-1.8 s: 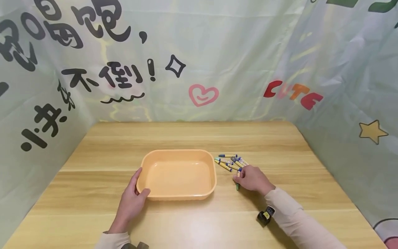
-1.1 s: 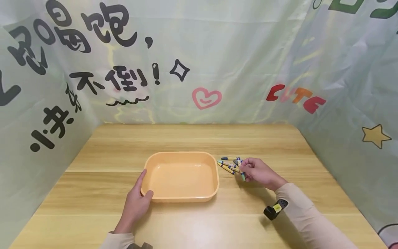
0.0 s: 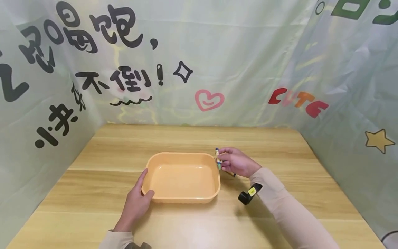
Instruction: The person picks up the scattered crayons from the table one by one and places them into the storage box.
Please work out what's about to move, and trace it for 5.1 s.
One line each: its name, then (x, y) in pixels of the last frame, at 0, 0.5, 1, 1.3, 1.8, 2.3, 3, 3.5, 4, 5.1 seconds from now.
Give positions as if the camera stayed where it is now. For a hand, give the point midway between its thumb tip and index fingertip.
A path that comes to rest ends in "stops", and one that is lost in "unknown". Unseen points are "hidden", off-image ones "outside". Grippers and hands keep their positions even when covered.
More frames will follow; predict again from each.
green crayon with yellow wrapper: (218, 159) (212, 158) (202, 159) (196, 164) (194, 174) (176, 183) stops
purple crayon with yellow wrapper: (251, 169) (251, 169) (251, 169) (251, 169) (251, 169) (251, 169) (251, 169) (251, 169) (252, 171) (247, 161)
right hand: (220, 157) (212, 155) (202, 155) (195, 163) (192, 172) (192, 172) (210, 156) (240, 156) (253, 168) (247, 158)

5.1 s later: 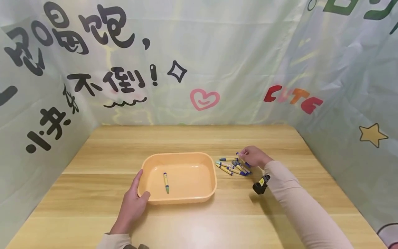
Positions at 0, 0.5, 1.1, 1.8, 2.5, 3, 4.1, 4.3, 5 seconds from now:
purple crayon with yellow wrapper: (243, 160) (231, 156) (219, 153) (203, 158) (192, 164) (187, 170) (191, 178) (190, 179) (187, 181)
right hand: (243, 157) (230, 154) (217, 149) (202, 152) (191, 159) (187, 168) (193, 175) (194, 176) (194, 167)

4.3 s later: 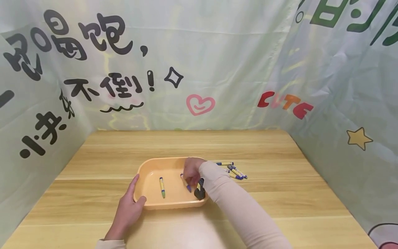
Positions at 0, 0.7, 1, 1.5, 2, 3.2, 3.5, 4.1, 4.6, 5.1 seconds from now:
blue crayon with yellow wrapper: (225, 164) (225, 164) (225, 164) (225, 164) (225, 164) (225, 159) (223, 157) (219, 154) (213, 152) (205, 153)
right hand: (190, 180) (190, 171) (196, 163) (216, 153) (228, 157) (231, 161) (226, 159) (222, 156) (216, 151) (206, 154)

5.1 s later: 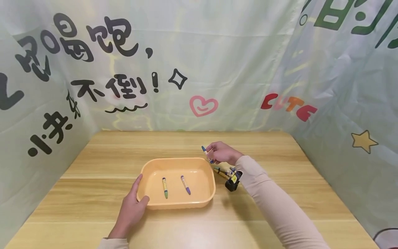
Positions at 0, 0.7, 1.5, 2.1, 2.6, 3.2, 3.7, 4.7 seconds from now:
blue crayon with yellow wrapper: (208, 154) (198, 159) (191, 165) (190, 174) (190, 183) stops
right hand: (209, 155) (199, 159) (193, 167) (192, 176) (193, 184) (193, 185) (192, 175) (224, 158)

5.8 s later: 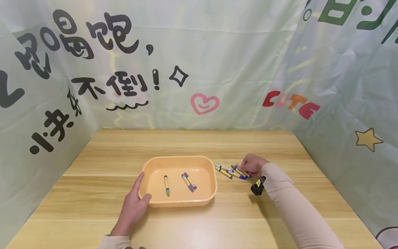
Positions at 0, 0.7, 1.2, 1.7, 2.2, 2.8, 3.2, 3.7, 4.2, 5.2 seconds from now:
brownish crayon with yellow wrapper: (240, 172) (235, 160) (226, 160) (215, 160) (208, 159) (200, 160) (195, 162) (187, 165) (181, 171) (183, 179)
right hand: (244, 171) (235, 159) (225, 158) (215, 159) (208, 158) (200, 158) (195, 160) (187, 164) (182, 171) (183, 179)

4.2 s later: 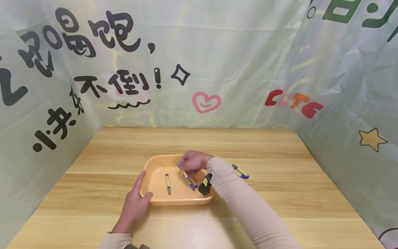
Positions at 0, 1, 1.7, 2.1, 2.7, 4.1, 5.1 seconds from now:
brownish crayon with yellow wrapper: (182, 170) (184, 178) (180, 181) stops
gray crayon with yellow wrapper: (241, 171) (241, 171) hidden hidden (239, 170) (243, 167) (229, 162)
right hand: (183, 170) (185, 178) (190, 164) (205, 156) (240, 163) (247, 167) (231, 160)

